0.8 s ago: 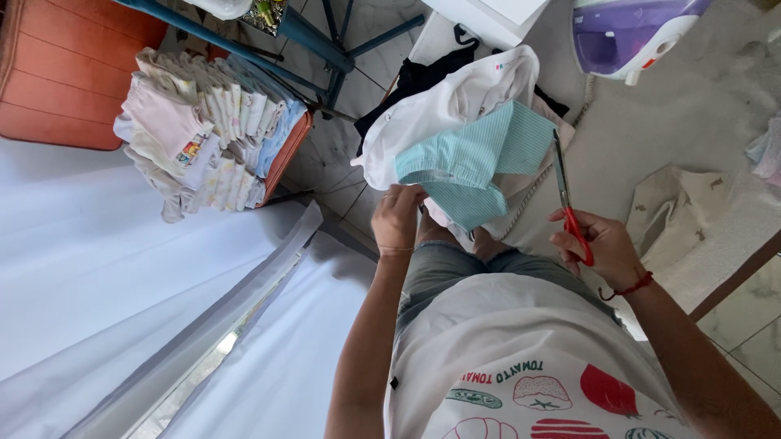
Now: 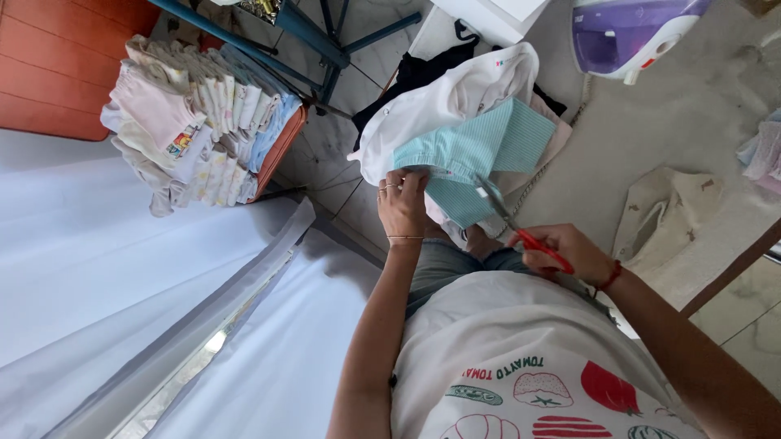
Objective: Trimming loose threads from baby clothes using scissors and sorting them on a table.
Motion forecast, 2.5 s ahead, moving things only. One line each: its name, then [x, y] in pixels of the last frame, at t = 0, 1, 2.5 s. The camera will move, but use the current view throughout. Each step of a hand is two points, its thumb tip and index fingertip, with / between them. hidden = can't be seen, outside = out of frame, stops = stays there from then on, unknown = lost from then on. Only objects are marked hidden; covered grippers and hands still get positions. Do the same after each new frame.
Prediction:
red-handled scissors: [517, 229] [475, 219] [485, 234]
left hand: [426, 176]/[420, 177] [416, 182]/[417, 181] [362, 213]/[354, 205]
right hand: [517, 255]/[509, 242] [478, 241]/[479, 241] [493, 266]/[485, 253]

